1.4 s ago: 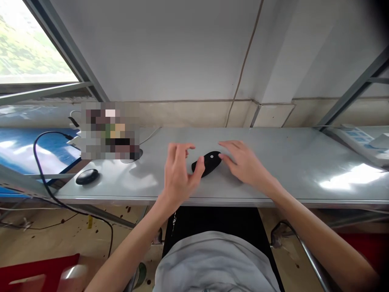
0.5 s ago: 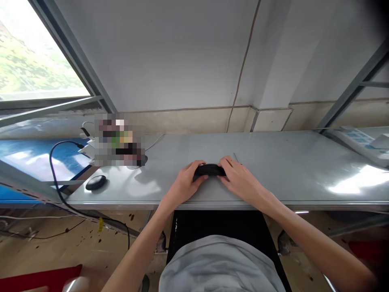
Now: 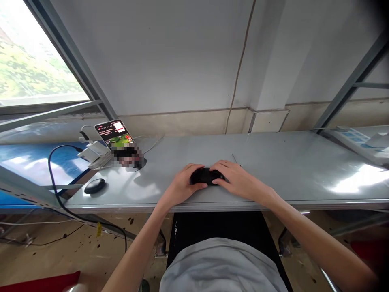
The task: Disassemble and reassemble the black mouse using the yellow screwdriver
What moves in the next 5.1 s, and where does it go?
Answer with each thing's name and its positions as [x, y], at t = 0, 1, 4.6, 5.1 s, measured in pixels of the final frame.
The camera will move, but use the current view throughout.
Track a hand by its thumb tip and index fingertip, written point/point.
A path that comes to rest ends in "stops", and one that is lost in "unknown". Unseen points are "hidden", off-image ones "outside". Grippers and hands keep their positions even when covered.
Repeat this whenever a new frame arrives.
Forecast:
glossy black mouse top shell: [207, 174] [205, 176] [217, 161] [217, 161]
right hand: [214, 181]/[211, 176] [214, 181]/[202, 175] unknown

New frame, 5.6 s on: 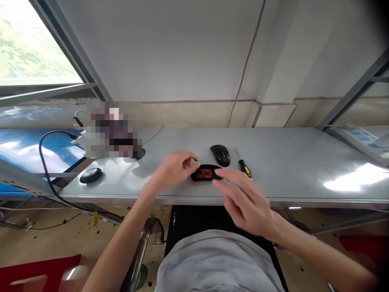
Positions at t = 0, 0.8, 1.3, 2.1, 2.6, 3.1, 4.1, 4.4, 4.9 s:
red and green mouse circuit board: [204, 173] [204, 172] [204, 168] [204, 166] [203, 166] [204, 163] [203, 166] [202, 168] [203, 172]
left hand: [198, 164]/[197, 163] [199, 173]/[200, 171] [200, 171]/[202, 163] [200, 172]/[200, 163] [200, 172]/[201, 159] [197, 170]/[199, 160] [195, 165]/[198, 163] [199, 170]/[199, 163] [200, 175]/[203, 170]

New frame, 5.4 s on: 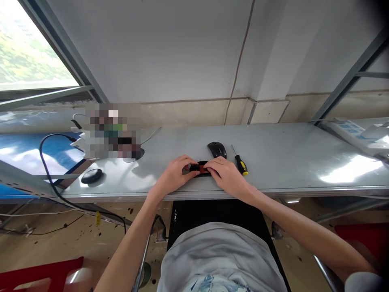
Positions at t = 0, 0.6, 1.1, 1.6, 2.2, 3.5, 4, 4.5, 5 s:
glossy black mouse top shell: [217, 151] [217, 151] [215, 148] [214, 148] [204, 155] [201, 165] stops
left hand: [199, 172]/[200, 167] [194, 157]/[196, 154] [204, 151]/[210, 143] [208, 150]/[208, 142] [206, 163]/[203, 145] [204, 174]/[201, 157] [204, 176]/[202, 158] stops
right hand: [211, 168]/[203, 171] [215, 158]/[209, 156] [212, 151]/[219, 145] [213, 154]/[217, 149] [215, 158]/[202, 150] [212, 172]/[202, 162] stops

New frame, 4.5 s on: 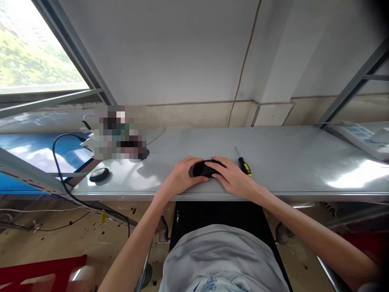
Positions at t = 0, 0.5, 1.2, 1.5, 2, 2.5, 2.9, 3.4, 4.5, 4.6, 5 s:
black mouse base: [207, 175] [207, 176] [207, 175] [207, 169] [212, 158] [212, 162] [213, 162] stops
yellow and black screwdriver: [243, 164] [243, 164] [243, 164] [243, 164] [243, 164] [243, 164] [243, 164] [242, 157] [246, 150] stops
left hand: [209, 179]/[206, 162] [208, 179]/[205, 162] [206, 176]/[206, 159] [205, 169]/[203, 160] [209, 166]/[209, 150] [214, 171]/[210, 155] [214, 171]/[212, 155] [215, 171]/[212, 155] [216, 173]/[214, 158] stops
right hand: [216, 174]/[206, 165] [216, 174]/[206, 165] [215, 176]/[206, 165] [217, 172]/[207, 160] [220, 156]/[214, 153] [225, 156]/[217, 155] [242, 162]/[242, 160] [247, 160]/[243, 153] [243, 149]/[240, 143] stops

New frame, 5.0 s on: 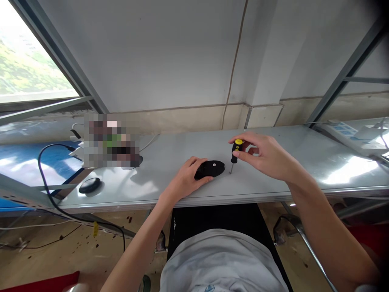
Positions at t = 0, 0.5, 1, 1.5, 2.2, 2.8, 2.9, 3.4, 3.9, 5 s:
yellow and black screwdriver: [235, 153] [239, 145] [229, 147] [225, 151] [224, 153] [223, 154] [223, 155] [224, 153] [229, 148] [231, 149]
tiny screw: [230, 173] [227, 164] [212, 164] [208, 168] [207, 168] [207, 168] [207, 168] hidden hidden hidden
left hand: [211, 177]/[210, 161] [210, 177]/[210, 161] [211, 174]/[210, 160] [207, 170]/[209, 166] [207, 170]/[207, 170] [208, 171]/[208, 170] [208, 171]/[208, 171] [208, 175]/[202, 151] [204, 178]/[203, 161] [201, 178]/[201, 164]
right hand: [234, 152]/[230, 146] [240, 146]/[235, 137] [234, 151]/[226, 138] [228, 155]/[220, 144] [227, 158]/[218, 146] [227, 160]/[217, 148] [227, 160]/[217, 148] [227, 159]/[218, 146] [233, 154]/[225, 139] [233, 154]/[225, 140]

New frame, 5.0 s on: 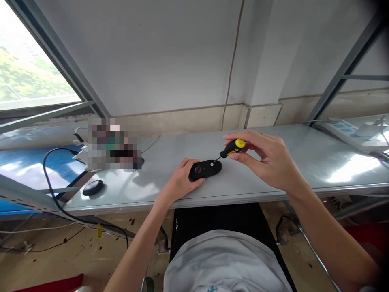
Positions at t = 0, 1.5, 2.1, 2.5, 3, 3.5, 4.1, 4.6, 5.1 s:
right hand: [232, 155]/[224, 141] [229, 156]/[220, 144] [230, 155]/[222, 143] [229, 156]/[221, 144] [229, 156]/[221, 144] [230, 154]/[220, 141] [227, 157]/[219, 144] [226, 157]/[220, 145] [229, 156]/[219, 150]

